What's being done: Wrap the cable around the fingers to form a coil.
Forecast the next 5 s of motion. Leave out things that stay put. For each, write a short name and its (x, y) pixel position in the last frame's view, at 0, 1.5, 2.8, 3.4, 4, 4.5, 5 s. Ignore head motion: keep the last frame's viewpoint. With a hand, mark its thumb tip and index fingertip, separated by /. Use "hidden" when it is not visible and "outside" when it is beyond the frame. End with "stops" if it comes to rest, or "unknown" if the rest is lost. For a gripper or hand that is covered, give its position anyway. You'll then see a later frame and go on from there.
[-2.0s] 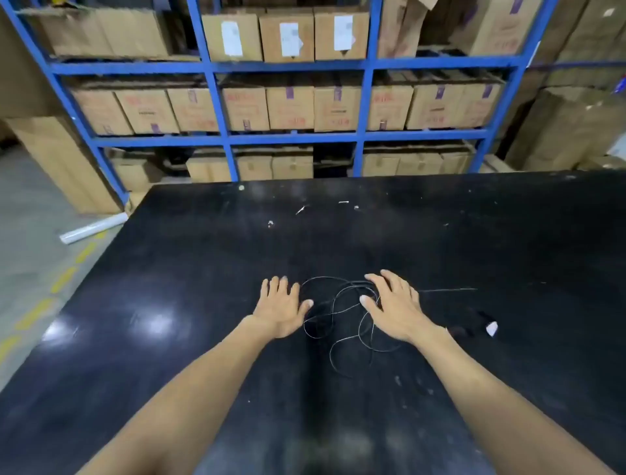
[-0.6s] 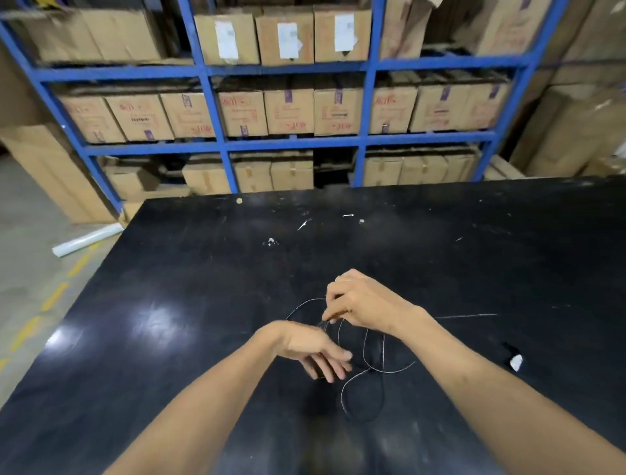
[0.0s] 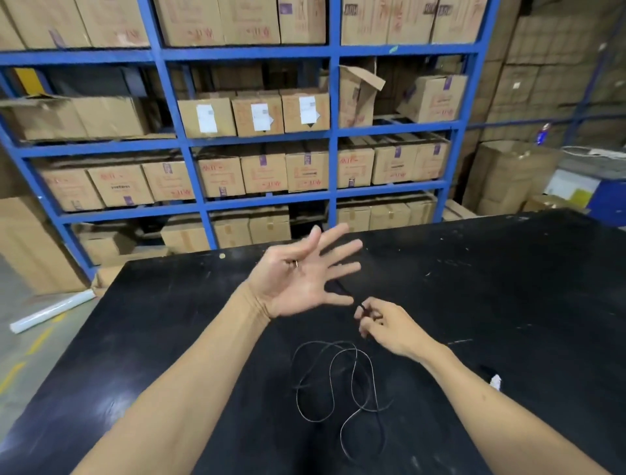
thin black cable: (340, 377) (335, 363) (300, 246) (328, 293) (257, 229) (337, 307) (250, 227)
left hand: (326, 238)/(352, 234) (261, 196)/(280, 195) (267, 207)/(300, 195) (325, 284)/(347, 287) (236, 199)/(257, 199) (329, 292)/(356, 287) (236, 199)/(258, 203)
right hand: (367, 322)/(359, 322) (341, 293)/(333, 304) (320, 282)/(317, 291) (340, 234)/(342, 234) (319, 288)/(309, 303) (337, 225)/(332, 221) (313, 293)/(313, 308)

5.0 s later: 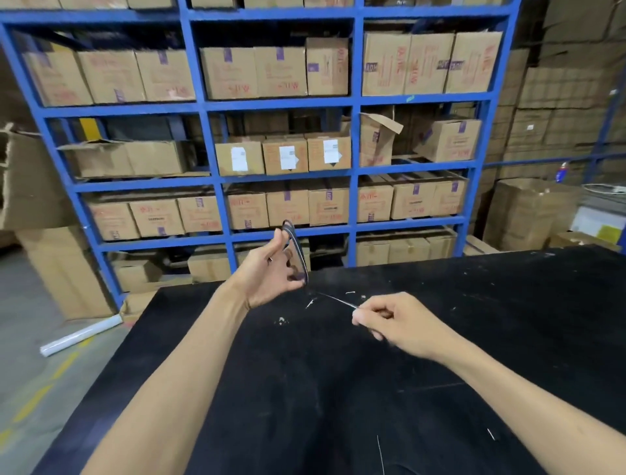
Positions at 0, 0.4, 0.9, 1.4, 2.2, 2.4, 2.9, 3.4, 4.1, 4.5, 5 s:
thin black cable: (298, 253) (360, 336) (289, 241) (363, 340) (317, 310) (354, 340) (291, 248) (349, 339) (313, 277) (337, 292) (345, 301)
left hand: (288, 228)/(302, 232) (360, 319)/(378, 316) (269, 219)/(290, 218) (362, 319)/(386, 325) (321, 288)/(332, 282) (350, 324)/(368, 316) (271, 229)/(292, 224) (349, 320)/(369, 313) (311, 255)/(320, 238) (338, 269)/(346, 257) (344, 263)/(369, 265)
right hand: (356, 313)/(356, 328) (359, 256)/(360, 257) (351, 316)/(356, 341) (365, 275)/(364, 269) (360, 284)/(350, 282) (361, 268)/(354, 264) (344, 329)/(337, 334) (357, 274)/(353, 271) (352, 303)/(344, 301) (347, 275)/(350, 272) (348, 273)/(340, 257)

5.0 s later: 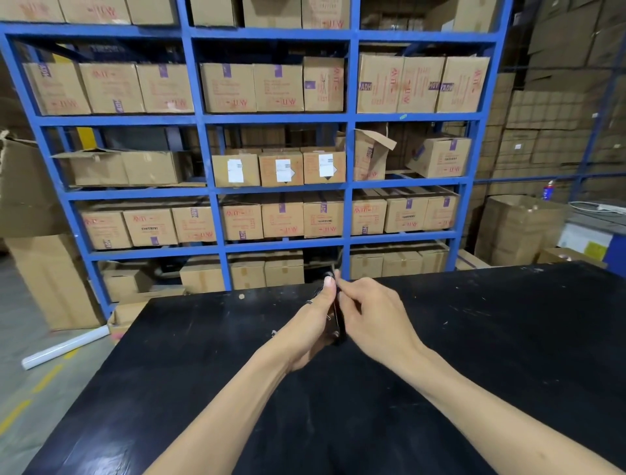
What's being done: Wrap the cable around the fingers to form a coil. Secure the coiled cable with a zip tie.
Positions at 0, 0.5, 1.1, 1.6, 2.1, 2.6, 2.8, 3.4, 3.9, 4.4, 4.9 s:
thin black cable: (336, 315) (338, 344) (346, 335) (359, 313) (364, 329) (380, 339) (389, 336) (455, 350) (462, 392) (473, 412) (478, 392)
black tie strap with white tag: (525, 440) (525, 440) (525, 440) (525, 440) (525, 440) (525, 440) (525, 440) (525, 440) (525, 440) (519, 427) (504, 381)
left hand: (336, 278)/(360, 279) (329, 271)/(362, 303) (333, 269)/(364, 290) (338, 279)/(334, 249) (338, 299)/(349, 277) (365, 305)/(376, 296) (374, 300)/(383, 314) (438, 326)/(445, 323) (445, 372)/(450, 371) (457, 389)/(458, 388) (463, 371)/(463, 370)
right hand: (340, 288)/(333, 271) (335, 305)/(329, 296) (335, 299)/(329, 296) (355, 279)/(346, 272) (358, 290)/(355, 282) (387, 307)/(369, 294) (396, 304)/(383, 294) (463, 324)/(452, 321) (533, 411)/(528, 421) (524, 426)/(533, 427) (501, 388)/(498, 377)

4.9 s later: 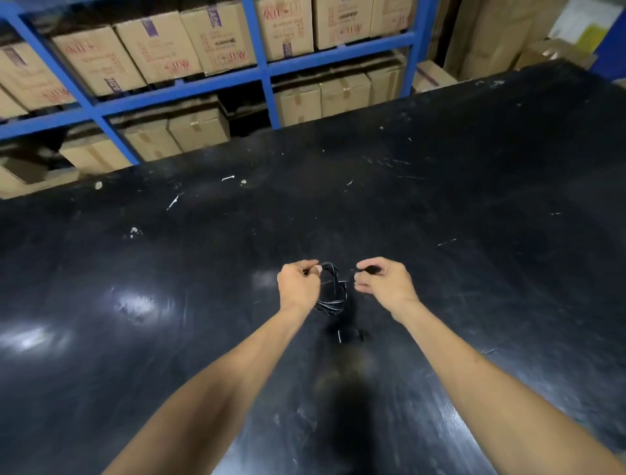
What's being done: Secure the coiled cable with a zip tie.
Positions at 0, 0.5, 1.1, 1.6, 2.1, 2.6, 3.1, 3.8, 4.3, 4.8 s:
thin black cable: (331, 290) (350, 267) (345, 268) (348, 278) (347, 289) (341, 284) (315, 220) (333, 223) (324, 251) (331, 272)
black tie strap with white tag: (368, 270) (342, 238) (339, 229) (349, 239) (347, 241) (353, 240) (338, 180) (335, 231) (340, 277) (337, 295)
left hand: (315, 269)/(320, 265) (336, 252)/(340, 242) (341, 253)/(343, 250) (333, 249)/(343, 245) (334, 258)/(339, 268) (352, 258)/(348, 242) (301, 209)/(305, 214) (316, 220)/(312, 174) (313, 220)/(322, 219) (306, 247)/(319, 244)
right hand: (359, 282)/(357, 270) (350, 252)/(357, 245) (355, 249)/(366, 236) (356, 257)/(356, 250) (359, 259)/(359, 260) (362, 243)/(360, 222) (330, 251)/(316, 232) (354, 212)/(359, 233) (352, 236)/(338, 187) (350, 249)/(346, 241)

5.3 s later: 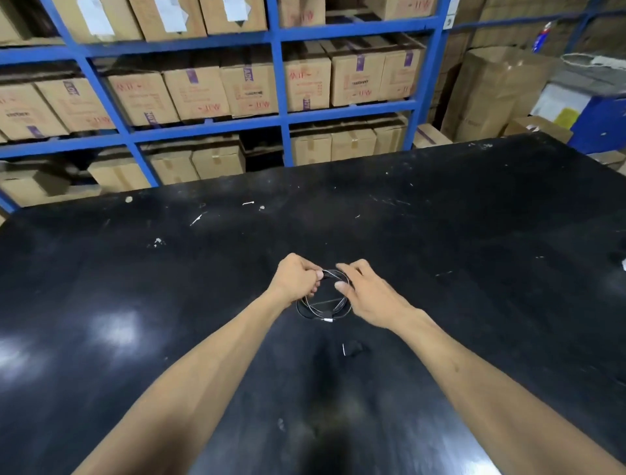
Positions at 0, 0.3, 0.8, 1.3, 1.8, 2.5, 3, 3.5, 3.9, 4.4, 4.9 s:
thin black cable: (325, 296) (310, 303) (309, 310) (327, 281) (332, 280) (330, 289) (339, 289) (339, 257) (328, 292) (322, 319) (323, 324)
black tie strap with white tag: (328, 317) (313, 324) (312, 330) (333, 302) (348, 297) (342, 309) (337, 314) (317, 277) (300, 301) (300, 322) (301, 327)
black tie strap with thin white tip: (353, 350) (353, 350) (344, 320) (334, 276) (326, 248) (331, 251) (343, 249) (370, 240) (357, 288) (347, 317) (347, 321)
left hand: (315, 274)/(319, 277) (299, 286)/(302, 287) (298, 294)/(302, 294) (318, 266)/(322, 262) (329, 269)/(328, 270) (327, 266)/(330, 266) (336, 269)/(342, 271) (327, 266)/(326, 255) (306, 294)/(309, 293) (301, 325)/(299, 319) (304, 328)/(300, 326)
right hand: (339, 283)/(339, 265) (348, 327)/(346, 322) (349, 321)/(346, 323) (335, 276)/(349, 271) (342, 266)/(346, 254) (345, 284)/(341, 272) (349, 248)/(346, 247) (375, 238)/(365, 241) (360, 285)/(360, 288) (350, 316)/(348, 317) (348, 319)/(348, 319)

